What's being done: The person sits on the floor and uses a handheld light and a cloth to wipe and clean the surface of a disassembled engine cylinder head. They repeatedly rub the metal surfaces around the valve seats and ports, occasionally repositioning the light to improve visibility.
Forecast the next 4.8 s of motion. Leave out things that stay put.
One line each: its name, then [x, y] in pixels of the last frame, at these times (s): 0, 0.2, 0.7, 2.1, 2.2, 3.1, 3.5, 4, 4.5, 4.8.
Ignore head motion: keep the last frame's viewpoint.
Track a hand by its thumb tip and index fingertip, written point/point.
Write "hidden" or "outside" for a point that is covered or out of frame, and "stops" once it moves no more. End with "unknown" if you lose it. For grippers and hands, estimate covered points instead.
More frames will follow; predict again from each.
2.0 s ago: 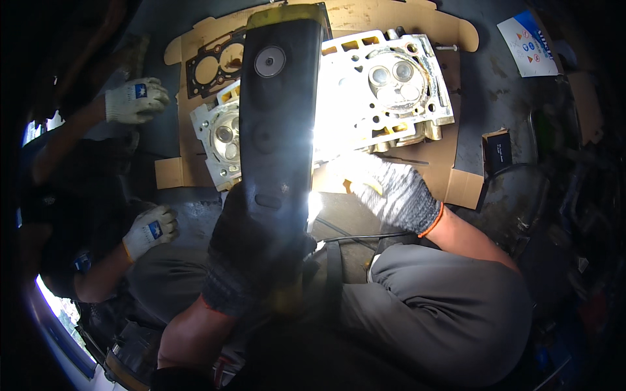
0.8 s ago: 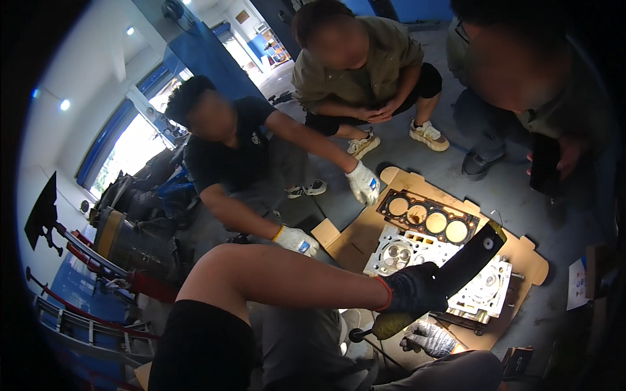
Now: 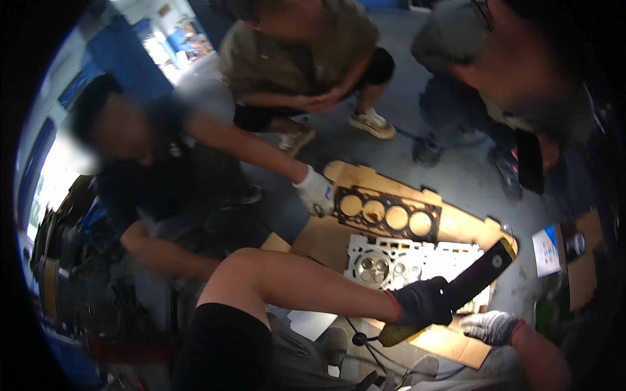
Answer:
black and yellow handheld work light: [458, 291] [451, 293] [437, 274] [434, 275] [435, 276] stops
left hand: [443, 317]/[444, 299] [432, 320]/[439, 304] [421, 301]/[429, 274] [414, 294]/[426, 266] [415, 300]/[433, 273] [419, 305]/[422, 274] stops
right hand: [468, 337]/[462, 333] [471, 343]/[475, 337] [443, 327]/[448, 321] [426, 326]/[429, 321] [424, 326]/[428, 318] [432, 320]/[436, 313] [440, 316]/[443, 308] [436, 327]/[442, 317] stops

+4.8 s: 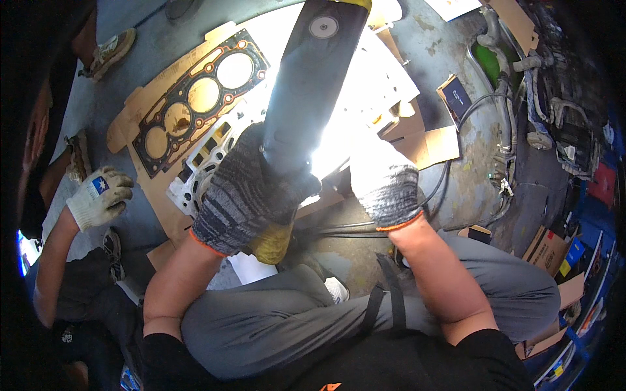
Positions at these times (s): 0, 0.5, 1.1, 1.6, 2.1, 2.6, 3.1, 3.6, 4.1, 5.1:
black and yellow handheld work light: [297, 121] [306, 124] [310, 130] [294, 119] [279, 114] [286, 110] [311, 126] [305, 125] stops
left hand: [311, 182]/[278, 129] [316, 182]/[290, 129] [318, 186]/[290, 130] [305, 177]/[279, 129] [301, 172]/[286, 129] [303, 168]/[287, 132] [316, 182]/[296, 131] [310, 184]/[295, 134] [312, 185]/[285, 133] [312, 189]/[291, 132]
right hand: [361, 162]/[356, 146] [368, 151]/[364, 134] [372, 159]/[368, 141] [381, 149]/[373, 133] [393, 139]/[374, 120] [379, 96]/[369, 76] [382, 156]/[382, 136] [372, 152]/[375, 148] [354, 158]/[357, 149] [394, 128]/[394, 120]

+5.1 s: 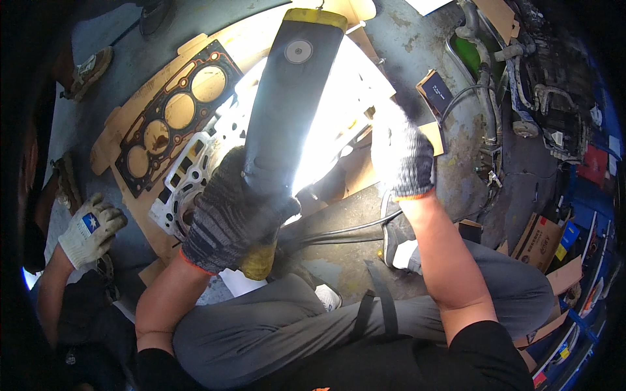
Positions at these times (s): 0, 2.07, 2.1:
black and yellow handheld work light: [276, 145] [291, 149] [290, 148]
right hand: [371, 134]/[371, 125] [369, 150]/[364, 117] [366, 156]/[365, 121]

